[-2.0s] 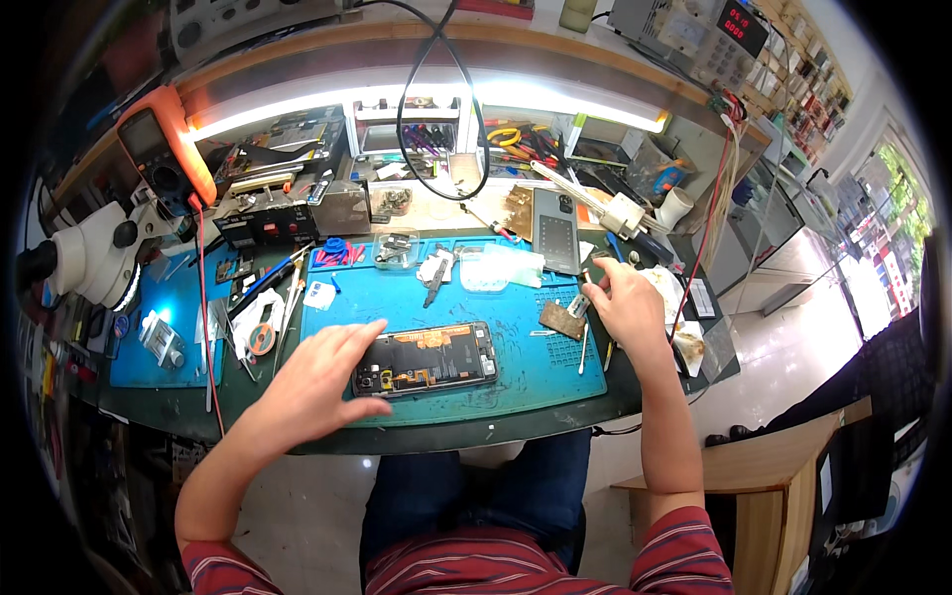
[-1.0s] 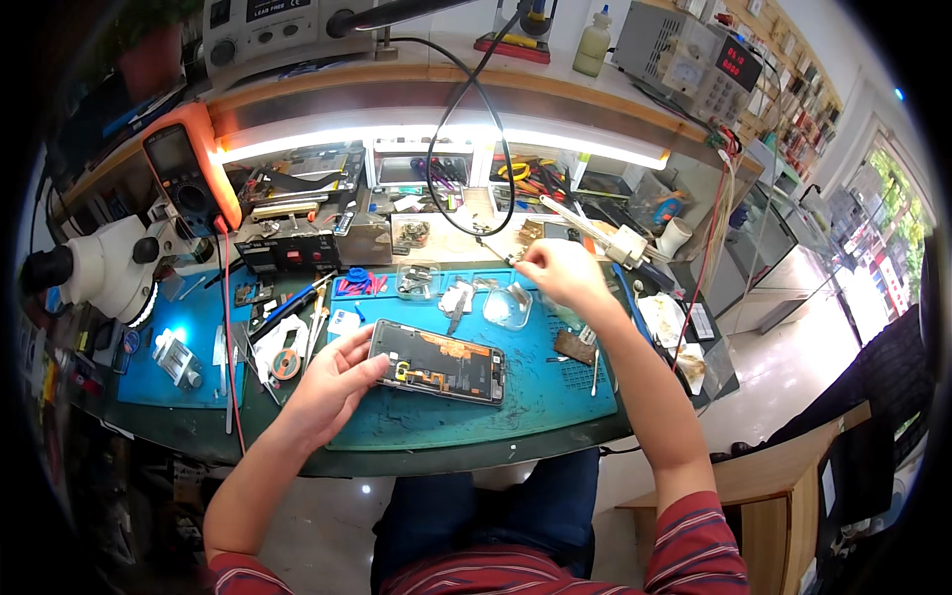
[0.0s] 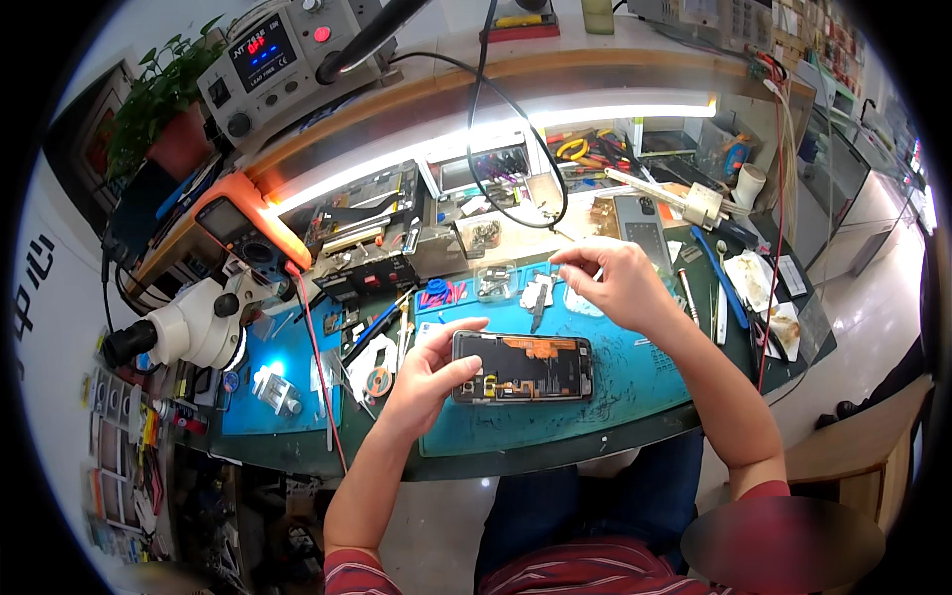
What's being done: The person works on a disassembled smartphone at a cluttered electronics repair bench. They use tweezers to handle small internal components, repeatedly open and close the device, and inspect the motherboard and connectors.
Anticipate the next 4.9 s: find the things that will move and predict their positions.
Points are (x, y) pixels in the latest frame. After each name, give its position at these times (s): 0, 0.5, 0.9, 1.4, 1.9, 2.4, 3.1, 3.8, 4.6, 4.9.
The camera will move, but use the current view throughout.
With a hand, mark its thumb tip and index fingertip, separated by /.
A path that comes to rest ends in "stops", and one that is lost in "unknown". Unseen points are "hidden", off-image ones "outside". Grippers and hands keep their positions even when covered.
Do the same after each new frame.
smartphone with back cover removed: (522, 367) (523, 355) (504, 332) (477, 324) (466, 343) (504, 350) (511, 356) (513, 355) (514, 355) (497, 345)
metal SIM ejector pin: (553, 265) (555, 275) (552, 286) (547, 292) (568, 276) (538, 322) (536, 321) (541, 317) (542, 316) (609, 246)
left hand: (475, 360)/(483, 326) (437, 331)/(473, 331) (455, 327)/(463, 317) (419, 297)/(468, 309) (431, 306)/(438, 279) (530, 372)/(490, 291) (538, 382)/(507, 302) (540, 379)/(511, 300) (541, 377)/(517, 299) (527, 365)/(495, 286)
right hand: (566, 271)/(559, 261) (569, 279)/(559, 273) (559, 290)/(550, 286) (556, 291)/(540, 288) (572, 273)/(566, 266) (550, 321)/(555, 307) (549, 318)/(557, 307) (548, 321)/(564, 308) (549, 321)/(561, 310) (606, 263)/(613, 249)

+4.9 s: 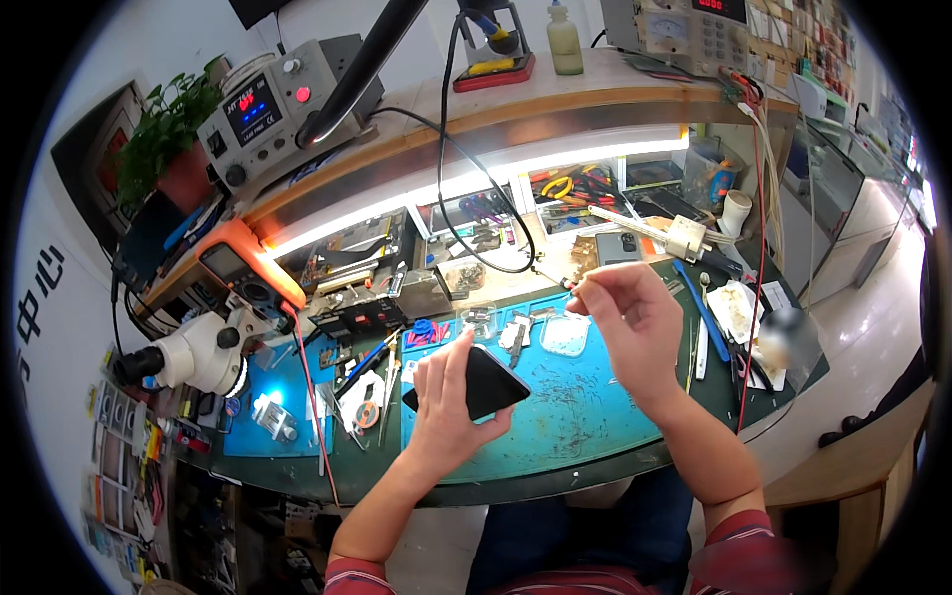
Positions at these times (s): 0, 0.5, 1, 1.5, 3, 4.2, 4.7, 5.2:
smartphone with back cover removed: (473, 384) (466, 405) (464, 405) (468, 414) (466, 413) (460, 404) (452, 396) (452, 398)
metal SIM ejector pin: (573, 292) (538, 391) stops
left hand: (505, 402)/(469, 330) (503, 431)/(500, 349) (503, 431)/(501, 351) (504, 443)/(509, 359) (499, 442)/(506, 360) (487, 434)/(483, 351) (474, 427)/(463, 343) (479, 426)/(467, 346)
right hand: (572, 307)/(579, 293) (530, 365)/(531, 355) (523, 385)/(523, 367) (525, 398)/(526, 381) (555, 343)/(548, 339) (571, 315)/(574, 314) (527, 387)/(532, 381) (572, 309)/(575, 306)

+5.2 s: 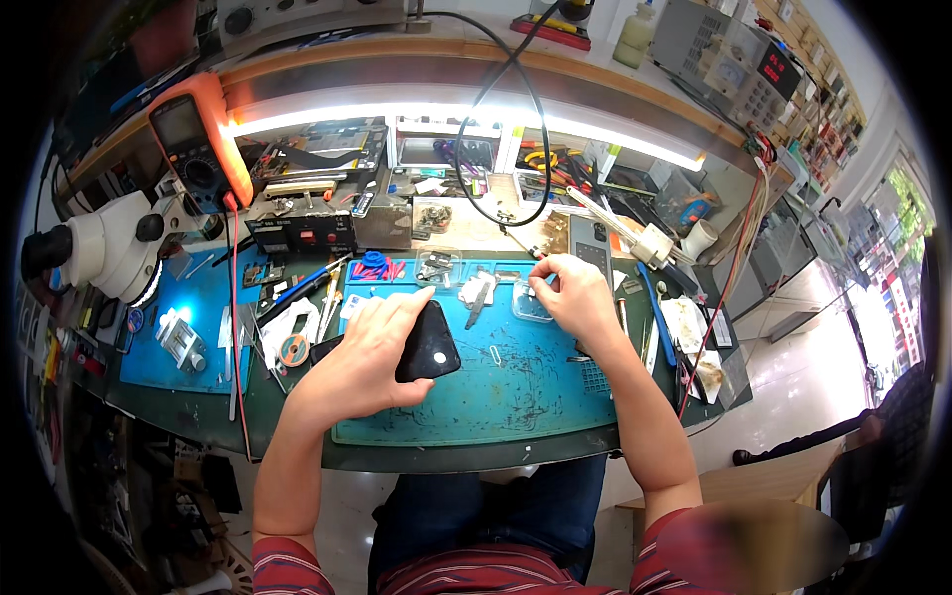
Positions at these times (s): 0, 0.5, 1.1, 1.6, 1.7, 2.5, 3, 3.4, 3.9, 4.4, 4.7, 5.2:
smartphone with back cover removed: (402, 347) (403, 350) (417, 304) (371, 313) (372, 315) (406, 329) (404, 336) (420, 329) (417, 348) (439, 350) (445, 345) (437, 341)
white SIM card tray: (612, 333) (612, 333) (612, 333) (612, 333) (612, 333) (602, 332) hidden hidden hidden hidden hidden (520, 290)
left hand: (425, 384)/(431, 291) (426, 385)/(433, 294) (387, 264)/(391, 233) (323, 252)/(364, 241) (325, 254)/(363, 243) (379, 282)/(378, 260) (362, 292)/(369, 261) (332, 295)/(373, 270) (282, 282)/(373, 253) (366, 321)/(403, 309) (438, 366)/(445, 306) (431, 321)/(428, 299)
right hand: (536, 280)/(538, 278) (533, 279)/(541, 281) (445, 384)/(427, 300) (489, 369)/(496, 356) (493, 368)/(500, 356) (613, 339)/(602, 330) (572, 369)/(570, 359) (489, 377)/(487, 362) (499, 398)/(477, 381) (497, 377)/(497, 366) (482, 364)/(481, 358) (506, 301)/(512, 280)

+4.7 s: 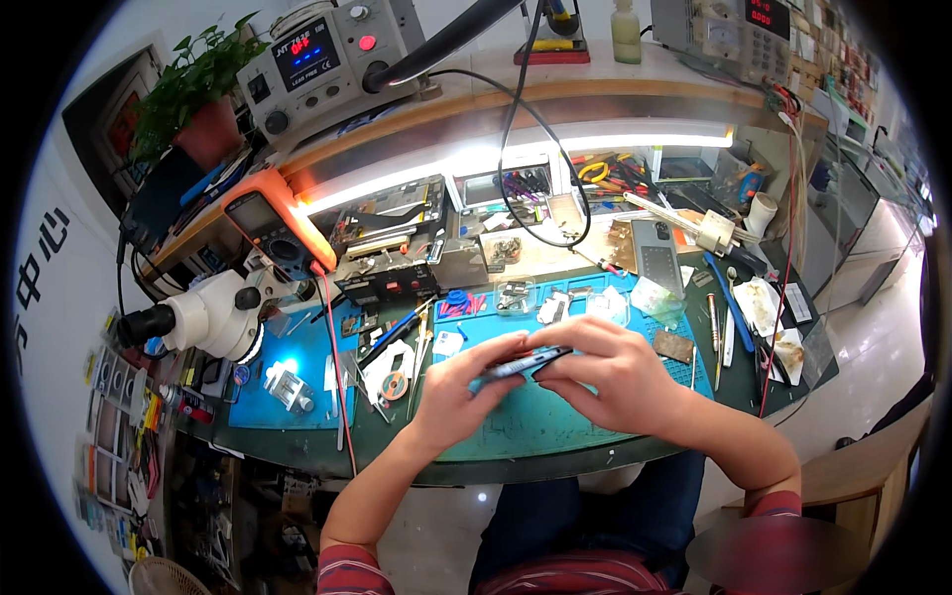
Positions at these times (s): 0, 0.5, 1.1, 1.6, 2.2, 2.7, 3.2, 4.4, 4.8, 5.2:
smartphone with back cover removed: (521, 364) (515, 362) (512, 366) (512, 368) (516, 369) (516, 369) (509, 377) (503, 414) (475, 422) (500, 372)
white SIM card tray: hidden (563, 311) (559, 325) (559, 329) (560, 330) (549, 340) (542, 352) (530, 432) (529, 462) (630, 327)
left hand: (519, 384)/(517, 331) (507, 345)/(503, 326) (508, 355)/(503, 331) (508, 358)/(502, 333) (511, 362)/(509, 336) (514, 360)/(511, 338) (521, 372)/(505, 333) (483, 414)/(496, 400) (437, 412)/(459, 408) (569, 444)/(577, 442)
right hand: (553, 377)/(551, 372) (566, 318)/(566, 298) (563, 335)/(574, 325) (563, 341)/(571, 327) (565, 340)/(576, 331) (572, 353)/(564, 335) (548, 363)/(563, 352) (537, 436)/(543, 437) (543, 448)/(544, 442) (629, 339)/(629, 330)

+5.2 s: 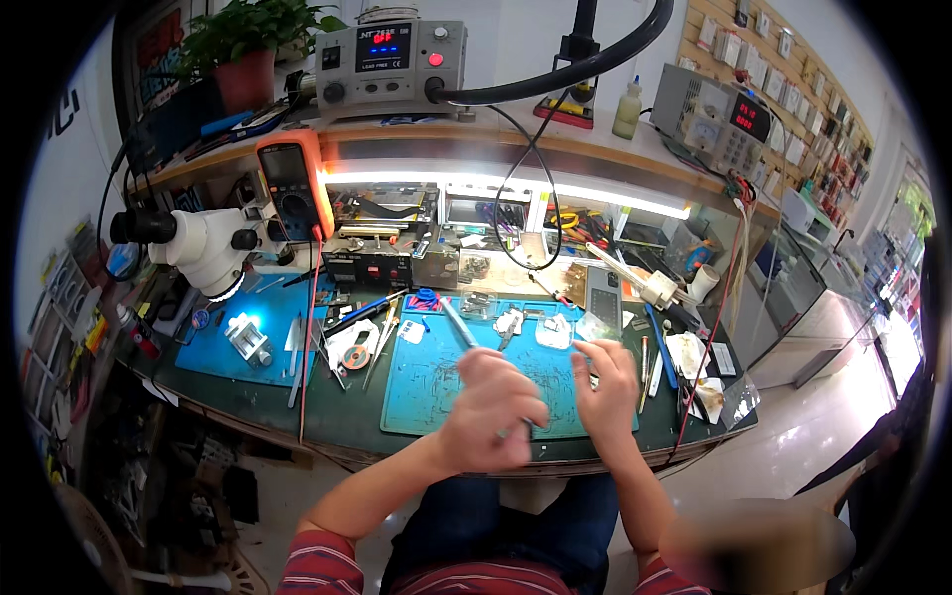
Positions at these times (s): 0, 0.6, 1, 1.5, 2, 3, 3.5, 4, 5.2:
smartphone with back cover removed: (473, 345) (506, 342) (511, 335) (468, 389) (473, 464) (493, 368) (501, 363) (506, 359) (508, 369)
white SIM card tray: (576, 344) (588, 379) stops
left hand: (520, 416)/(527, 414) (517, 377)/(511, 291) (338, 400)/(369, 378) unknown
right hand: (573, 353)/(574, 347) (505, 302)/(474, 336) (514, 303)/(475, 329) (472, 356)/(401, 375) (479, 414)/(392, 439) (484, 343)/(456, 367) (501, 332)/(453, 359) (513, 326)/(466, 345) (514, 337)/(474, 354)

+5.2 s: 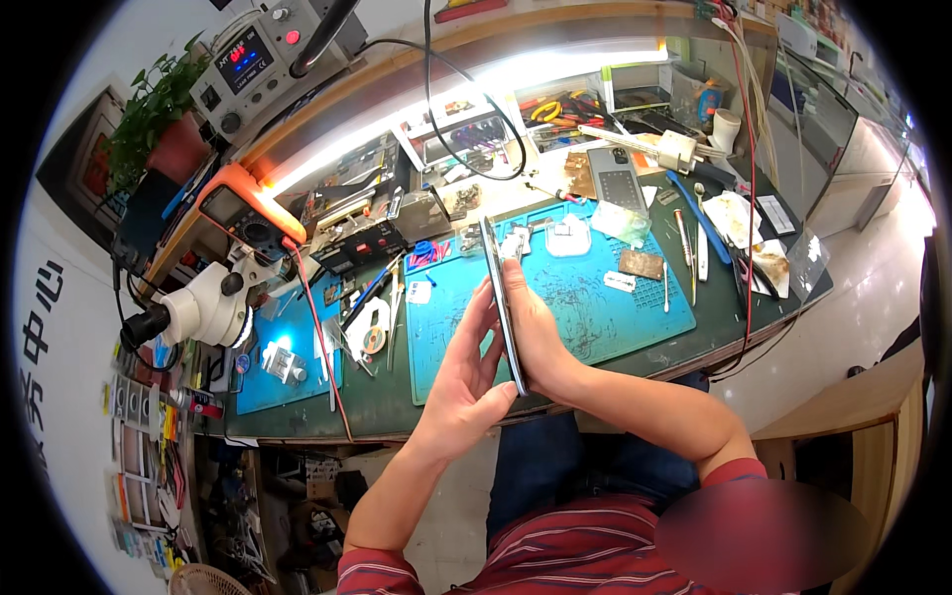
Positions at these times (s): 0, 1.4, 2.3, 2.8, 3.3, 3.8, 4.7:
smartphone with back cover removed: (503, 306) (501, 322) (499, 331) (455, 344) (520, 329) (524, 322) (524, 322)
slim precision screwdriver: (683, 237) (683, 237) (683, 237) (683, 237) (683, 237) (671, 216) (515, 314)
left hand: (512, 387)/(486, 283) (500, 350)/(466, 270) (494, 352)/(466, 283) (459, 376)/(436, 302) (462, 389)/(472, 382) (422, 351)/(435, 342) (514, 367)/(518, 316)
right hand: (511, 262)/(477, 296) (496, 282)/(458, 299) (494, 292)/(458, 319) (455, 293)/(470, 319) (495, 306)/(520, 290) (680, 216)/(682, 213) (538, 318)/(512, 285)

